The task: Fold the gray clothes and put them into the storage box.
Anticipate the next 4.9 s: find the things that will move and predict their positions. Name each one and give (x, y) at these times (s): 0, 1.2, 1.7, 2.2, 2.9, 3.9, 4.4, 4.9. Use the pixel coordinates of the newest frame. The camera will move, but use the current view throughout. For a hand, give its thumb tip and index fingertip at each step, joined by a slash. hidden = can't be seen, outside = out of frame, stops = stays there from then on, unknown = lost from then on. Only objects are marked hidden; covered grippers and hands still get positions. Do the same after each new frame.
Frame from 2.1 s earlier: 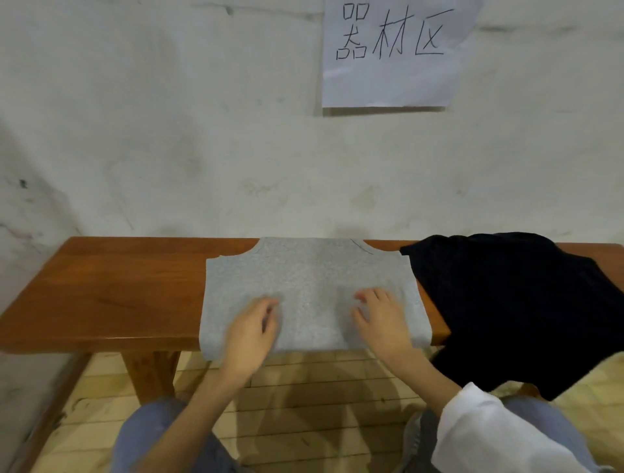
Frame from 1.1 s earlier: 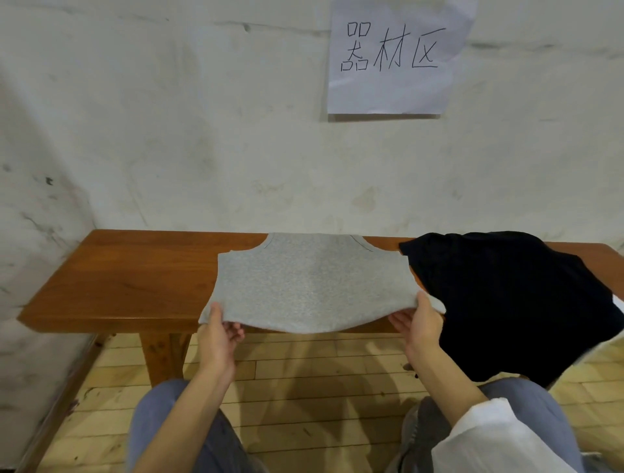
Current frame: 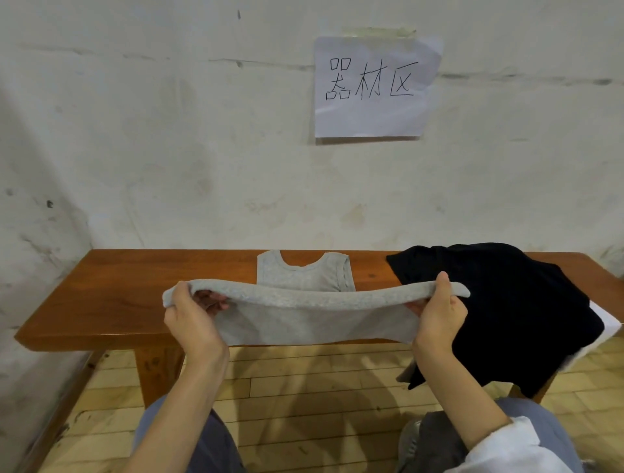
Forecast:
gray sleeveless top: (312, 304) (301, 293) (312, 305) (319, 306) (317, 314) (325, 305) (324, 224) (315, 291)
left hand: (186, 281)/(200, 280) (293, 269)/(294, 259) (303, 303)/(282, 285) (311, 286)/(308, 269) (303, 335)/(298, 307) (290, 260)/(289, 264) (265, 220)/(278, 213) (263, 276)/(264, 273)
right hand: (442, 272)/(424, 297) (307, 292)/(322, 278) (330, 288)/(320, 270) (339, 285)/(344, 267) (352, 350)/(358, 324) (382, 263)/(375, 266) (377, 228)/(367, 222) (367, 292)/(359, 290)

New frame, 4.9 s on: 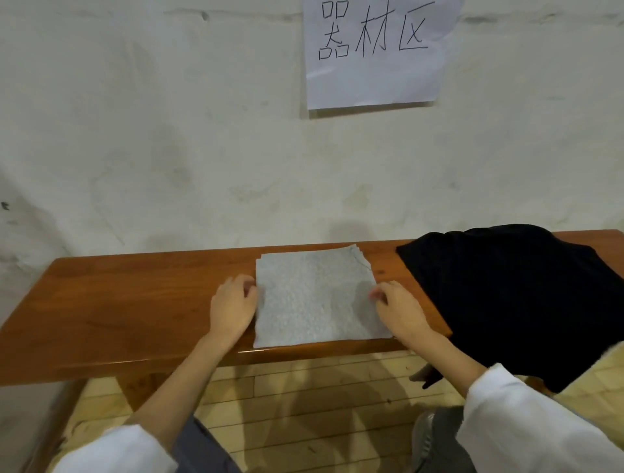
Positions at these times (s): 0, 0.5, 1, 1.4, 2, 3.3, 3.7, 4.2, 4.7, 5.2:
gray sleeveless top: (317, 296) (310, 300) (318, 291) (318, 291) (319, 295) outside outside outside outside outside
left hand: (256, 283)/(257, 278) (267, 262)/(275, 245) (261, 252)/(258, 232) (314, 290)/(299, 265) (273, 298)/(259, 310) outside outside outside outside outside
right hand: (378, 296)/(368, 292) (297, 269)/(285, 243) (341, 245)/(349, 247) (323, 292)/(332, 273) (362, 292)/(374, 303) outside outside outside outside outside

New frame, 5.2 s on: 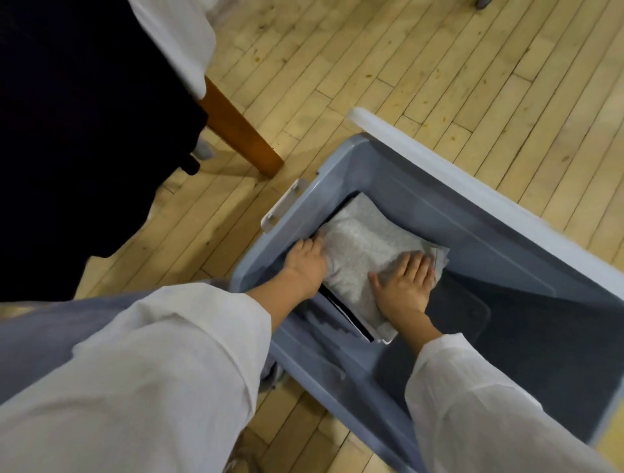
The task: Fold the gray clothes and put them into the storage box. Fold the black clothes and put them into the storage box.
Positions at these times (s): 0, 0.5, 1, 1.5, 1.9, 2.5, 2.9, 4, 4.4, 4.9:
gray sleeveless top: (371, 256) (369, 233) (369, 233) (369, 233) (369, 233) hidden hidden hidden hidden hidden
black sleeveless top: (78, 137) (78, 137) (78, 137) (78, 137) (83, 90) (88, 128) outside outside outside outside
left hand: (312, 269)/(320, 239) (254, 212)/(262, 226) outside outside outside unknown
right hand: (375, 270)/(413, 251) (257, 225)/(269, 224) outside outside outside outside unknown

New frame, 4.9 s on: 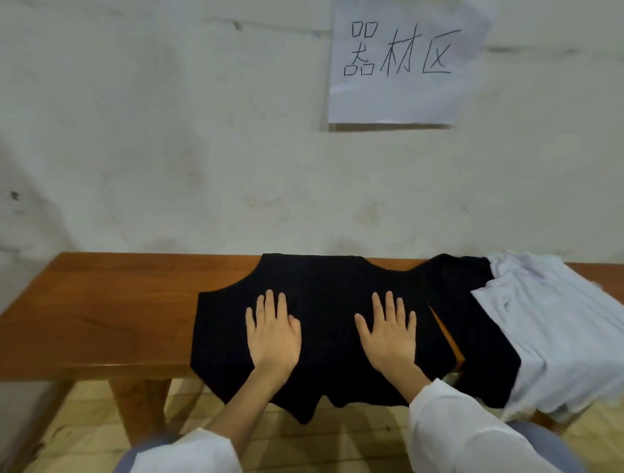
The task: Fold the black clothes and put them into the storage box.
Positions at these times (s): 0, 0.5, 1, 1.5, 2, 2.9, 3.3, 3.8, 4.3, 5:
black sleeveless top: (327, 332) (312, 338) (308, 336) (310, 333) (307, 329) (312, 353) (321, 363) (317, 340) (318, 320) (314, 322)
left hand: (291, 310)/(280, 287) (249, 302)/(218, 286) (244, 304)/(219, 289) (236, 414)/(240, 417) (229, 415)/(224, 397) (217, 410)/(208, 404) (205, 420)/(219, 398) (132, 316)/(144, 324) (173, 264)/(175, 268) (279, 319)/(263, 292)
right hand: (359, 312)/(378, 291) (355, 320)/(380, 290) (358, 313)/(375, 290) (364, 401)/(368, 415) (388, 404)/(404, 399) (425, 416)/(428, 416) (443, 400)/(426, 370) (478, 309)/(469, 321) (446, 267)/(445, 282) (369, 322)/(372, 293)

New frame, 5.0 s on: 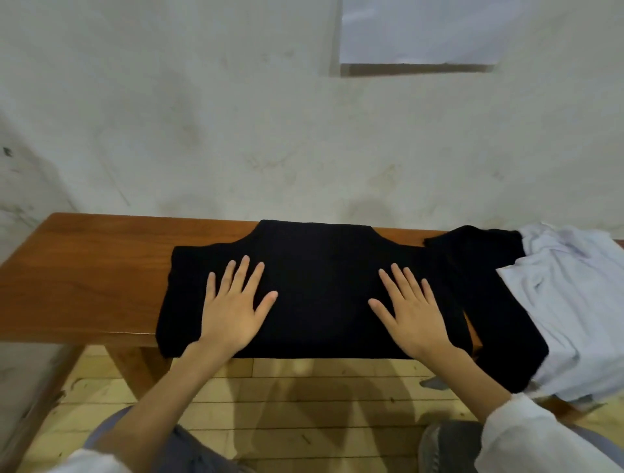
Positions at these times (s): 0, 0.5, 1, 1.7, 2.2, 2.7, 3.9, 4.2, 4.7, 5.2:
black sleeveless top: (314, 295) (314, 295) (313, 300) (304, 329) (313, 325) (303, 297) (338, 304) (333, 312) (333, 316) (334, 319)
left hand: (273, 292)/(259, 262) (261, 374)/(269, 376) (198, 336)/(205, 338) (36, 301)/(73, 311) (116, 281)/(138, 286) (221, 250)/(221, 242) (325, 300)/(320, 264) (324, 322)/(304, 276) (299, 346)/(300, 292) (294, 326)/(303, 310)
right hand: (374, 300)/(382, 267) (375, 352)/(369, 378) (413, 340)/(403, 345) (579, 316)/(535, 329) (480, 274)/(460, 298) (380, 254)/(375, 249) (367, 299)/(379, 268) (376, 322)/(378, 282) (364, 359)/(378, 286) (375, 341)/(377, 308)

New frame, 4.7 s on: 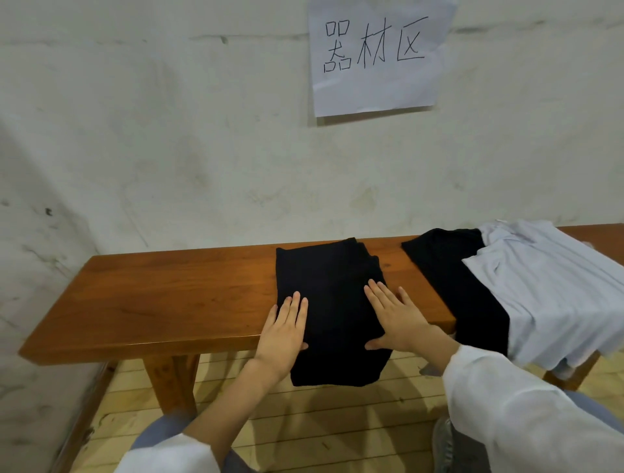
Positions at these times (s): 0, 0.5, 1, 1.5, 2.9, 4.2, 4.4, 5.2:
black sleeveless top: (333, 312) (334, 313) (343, 293) (334, 254) (333, 300) stops
left hand: (308, 338)/(304, 293) (302, 318)/(308, 306) (294, 231)/(298, 235) (288, 263)/(293, 252) (281, 256)/(284, 252) (326, 286)/(313, 266) (297, 282)/(275, 278) (299, 310)/(310, 288)
right hand: (362, 342)/(366, 282) (368, 323)/(367, 299) (386, 239)/(392, 247) (381, 270)/(376, 261) (326, 257)/(323, 241) (343, 291)/(352, 272) (371, 283)/(385, 270) (380, 299)/(367, 282)

